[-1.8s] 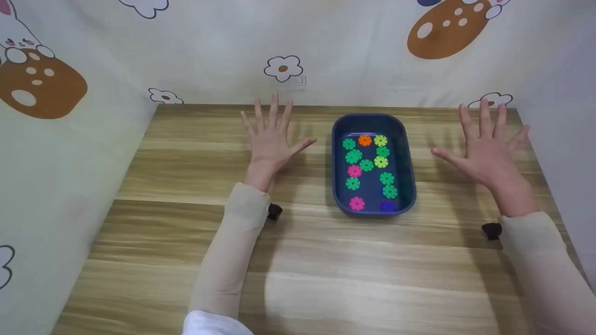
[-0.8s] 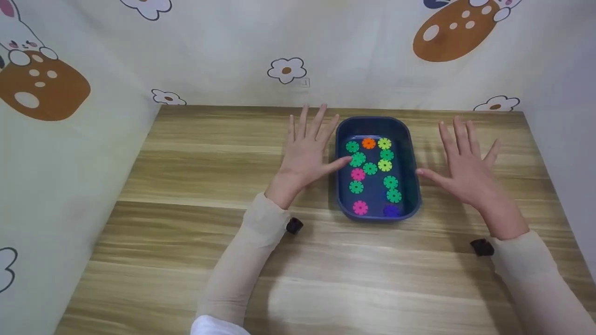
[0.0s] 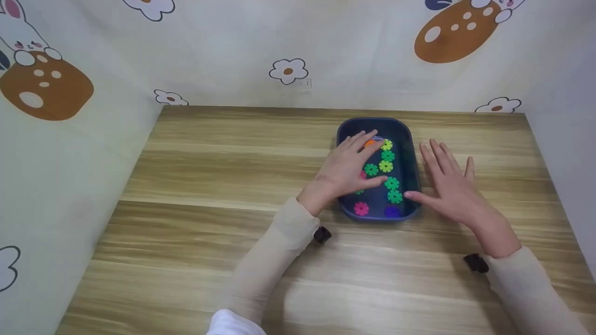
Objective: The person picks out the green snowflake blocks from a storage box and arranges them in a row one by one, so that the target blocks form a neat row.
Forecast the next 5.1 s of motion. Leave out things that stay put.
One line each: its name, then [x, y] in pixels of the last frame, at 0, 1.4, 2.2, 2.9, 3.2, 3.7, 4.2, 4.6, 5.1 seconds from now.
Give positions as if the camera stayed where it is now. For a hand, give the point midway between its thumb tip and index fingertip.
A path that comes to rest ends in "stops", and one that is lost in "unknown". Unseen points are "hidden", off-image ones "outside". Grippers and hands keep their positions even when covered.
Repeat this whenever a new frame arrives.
green snowflake block: [395, 197] [395, 197] [395, 211] [396, 211] [400, 202] [388, 179] [367, 157] [349, 145] [326, 138]
left hand: [383, 162] [392, 199] [390, 212] [391, 208] [395, 199] [381, 176] [359, 154] [340, 143] [317, 137]
right hand: [410, 171] [409, 186] stops

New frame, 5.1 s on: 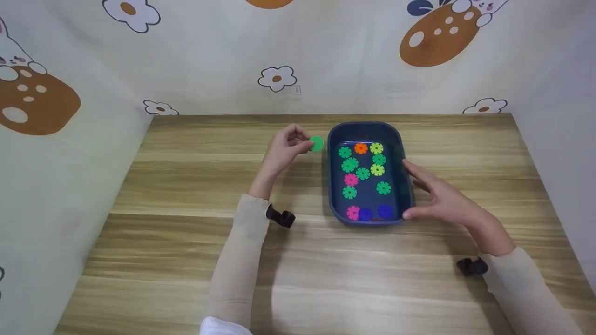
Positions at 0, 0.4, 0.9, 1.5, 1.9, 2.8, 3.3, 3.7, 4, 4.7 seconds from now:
green snowflake block: [316, 144] [304, 145] [300, 151] [299, 155] stops
left hand: [308, 143] [297, 144] [292, 150] [291, 154] [287, 149] [311, 139] [335, 143] [357, 151] [370, 159] [384, 175]

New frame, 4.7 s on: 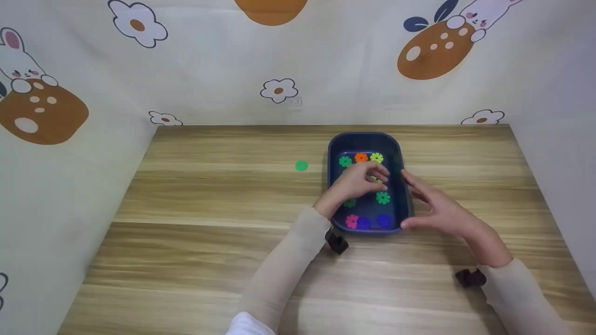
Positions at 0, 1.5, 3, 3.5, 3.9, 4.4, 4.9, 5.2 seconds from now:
green snowflake block: [383, 198] [385, 211] [386, 201] [381, 188] [375, 176] [359, 162] [335, 153] [321, 150]
left hand: [384, 185] [379, 210] [382, 199] [377, 186] [369, 175] [354, 162] [330, 151] [315, 149]

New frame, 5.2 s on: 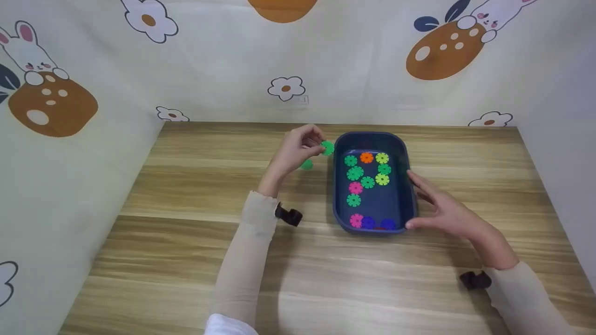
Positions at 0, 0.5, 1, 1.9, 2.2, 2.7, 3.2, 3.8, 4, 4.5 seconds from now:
green snowflake block: [327, 148] [306, 147] [297, 152] [292, 161] stops
left hand: [321, 147] [300, 147] [290, 152] [286, 159] [287, 159] [285, 155] [287, 152] [297, 145] [300, 144] [313, 144]

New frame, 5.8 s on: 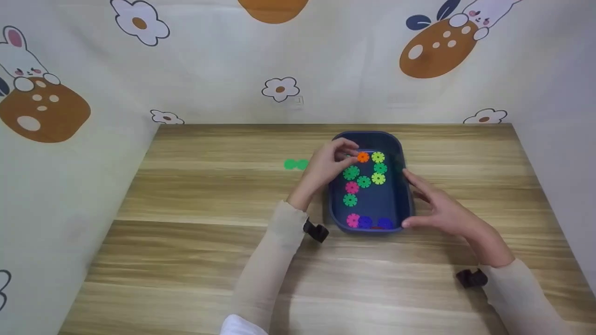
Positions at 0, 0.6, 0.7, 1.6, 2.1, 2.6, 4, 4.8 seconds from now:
green snowflake block: [363, 181] [363, 181] [368, 183] [373, 183] [380, 178] [383, 172] [323, 139] [294, 141]
left hand: [354, 156] [369, 178] [369, 182] [371, 187] [378, 181] [380, 173] [318, 140] [287, 142]

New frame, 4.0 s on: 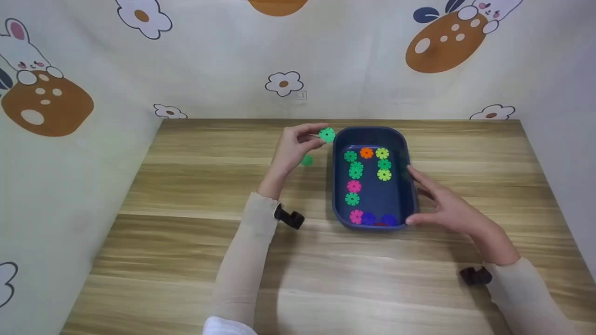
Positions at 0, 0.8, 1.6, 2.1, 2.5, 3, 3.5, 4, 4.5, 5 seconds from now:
green snowflake block: [327, 135] [297, 136] [281, 145] [279, 151] [279, 156] stops
left hand: [322, 136] [291, 137] [275, 146] [273, 151] [273, 156] [274, 157] [272, 156] [273, 155] [271, 154] [275, 149]

